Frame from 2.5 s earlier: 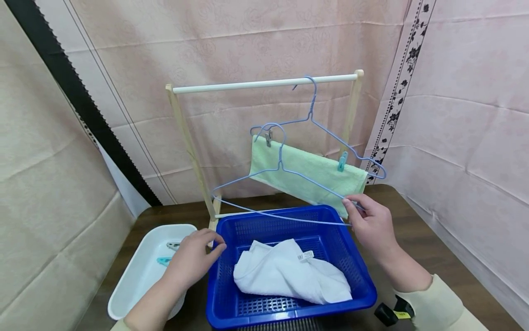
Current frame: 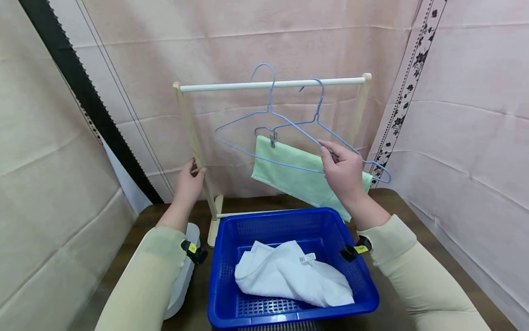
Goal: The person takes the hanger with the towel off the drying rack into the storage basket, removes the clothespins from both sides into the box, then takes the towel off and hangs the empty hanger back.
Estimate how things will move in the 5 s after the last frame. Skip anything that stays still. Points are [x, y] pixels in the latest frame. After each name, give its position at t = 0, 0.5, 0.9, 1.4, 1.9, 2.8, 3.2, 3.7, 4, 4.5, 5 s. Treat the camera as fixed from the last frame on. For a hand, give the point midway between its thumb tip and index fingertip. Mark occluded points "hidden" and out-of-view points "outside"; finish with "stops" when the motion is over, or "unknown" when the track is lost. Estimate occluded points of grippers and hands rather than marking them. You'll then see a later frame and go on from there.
blue wire hanger: [270, 134] [262, 134] [256, 136] [254, 139] [252, 143] [249, 145] [251, 144] [249, 145] [245, 147] stops
right hand: [319, 144] [311, 142] [304, 144] [302, 148] [300, 151] [297, 154] [298, 155] [300, 159] [303, 160] [313, 161] [332, 164]

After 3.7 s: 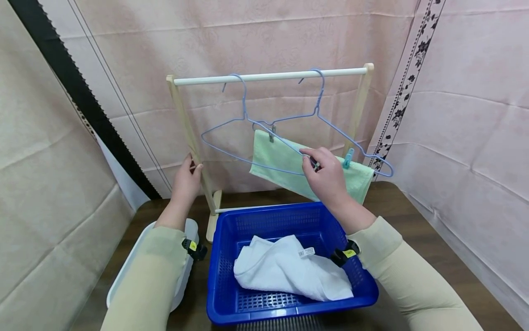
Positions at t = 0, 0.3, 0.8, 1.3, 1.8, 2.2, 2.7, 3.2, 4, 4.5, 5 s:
light green towel: [298, 169] [298, 169] [298, 169] [298, 169] [298, 169] [298, 169] [309, 173] [309, 173] [316, 173] [319, 173] [323, 174]
right hand: [300, 154] [303, 155] [312, 156] [332, 159] [362, 160] [381, 156] [370, 158] [361, 158] [360, 155] [363, 154] [367, 152]

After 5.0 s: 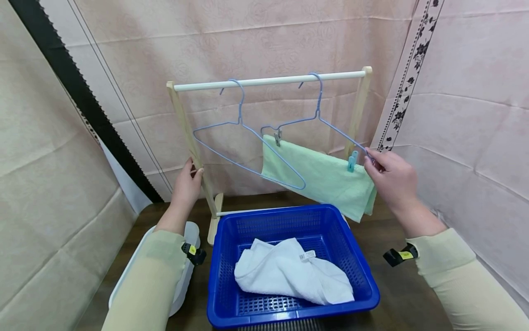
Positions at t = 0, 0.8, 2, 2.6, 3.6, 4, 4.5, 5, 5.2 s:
blue wire hanger with notches: [319, 138] [328, 129] [366, 150] [391, 164] [418, 181] [433, 190] [433, 201] [390, 199] [371, 197]
light green towel: [318, 177] [325, 170] [357, 194] [376, 205] [391, 224] [404, 234] [406, 247] [379, 245] [364, 244]
gray clothespin: [278, 139] [284, 127] [310, 147] [326, 155] [338, 171] [348, 180] [344, 197] [311, 205] [298, 207]
teal clothespin: [353, 162] [363, 155] [408, 185] [433, 201] [462, 225] [480, 240] [488, 251] [449, 237] [434, 230]
left hand: [196, 160] [196, 161] [196, 161] [195, 162] [195, 175] [193, 178] [188, 185] [189, 195] [190, 198]
right hand: [366, 154] [380, 146] [429, 180] [458, 200] [489, 227] [507, 241] [513, 248] [474, 233] [456, 224]

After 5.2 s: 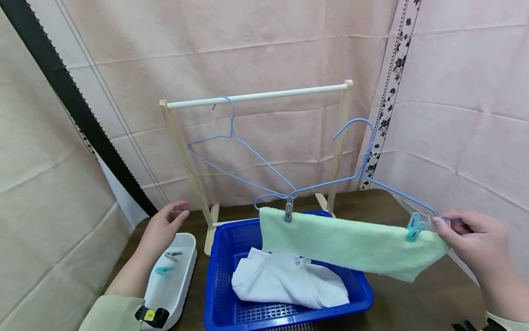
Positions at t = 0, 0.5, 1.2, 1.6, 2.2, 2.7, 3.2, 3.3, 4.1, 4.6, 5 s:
blue wire hanger with notches: [356, 199] [327, 194] [294, 193] [286, 191] [278, 190] stops
light green towel: [352, 244] [326, 242] [297, 239] [290, 237] [285, 236] [283, 236] [284, 236] [284, 236] [283, 238] stops
gray clothespin: [288, 211] [266, 214] [238, 217] [232, 214] [225, 214] [221, 214] [222, 212] [221, 212] [220, 217] [217, 220] [216, 221]
teal clothespin: [416, 227] [383, 219] [349, 213] [340, 210] [333, 210] stops
left hand: [186, 207] [190, 214] [201, 217] [203, 216] [217, 215] [219, 213] [220, 211] [219, 211] [220, 219] [218, 221] [214, 220]
right hand: [437, 222] [401, 214] [364, 205] [355, 202] [347, 203] stops

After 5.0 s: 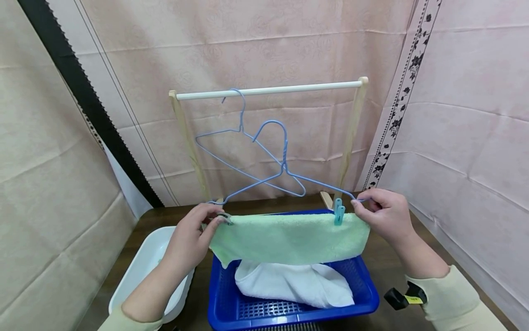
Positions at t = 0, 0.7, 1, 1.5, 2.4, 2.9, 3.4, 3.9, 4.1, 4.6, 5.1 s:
gray clothespin: [223, 217] [221, 215] [215, 214] [203, 217] [173, 221] [164, 240] [166, 254] [166, 269] [166, 272] [166, 274] [167, 277]
left hand: [221, 216] [210, 210] [205, 209] [194, 212] [173, 218] [170, 239] [167, 259] [163, 273] [162, 276] [163, 280] [163, 283]

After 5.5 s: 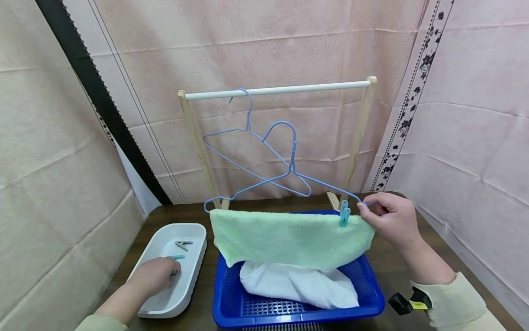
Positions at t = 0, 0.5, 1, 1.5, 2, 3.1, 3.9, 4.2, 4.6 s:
gray clothespin: [174, 273] [173, 273] [167, 276] [159, 279] stops
left hand: [171, 279] [171, 278] [175, 265] [185, 248] [204, 240] [264, 225] [305, 212] [316, 208] [331, 207]

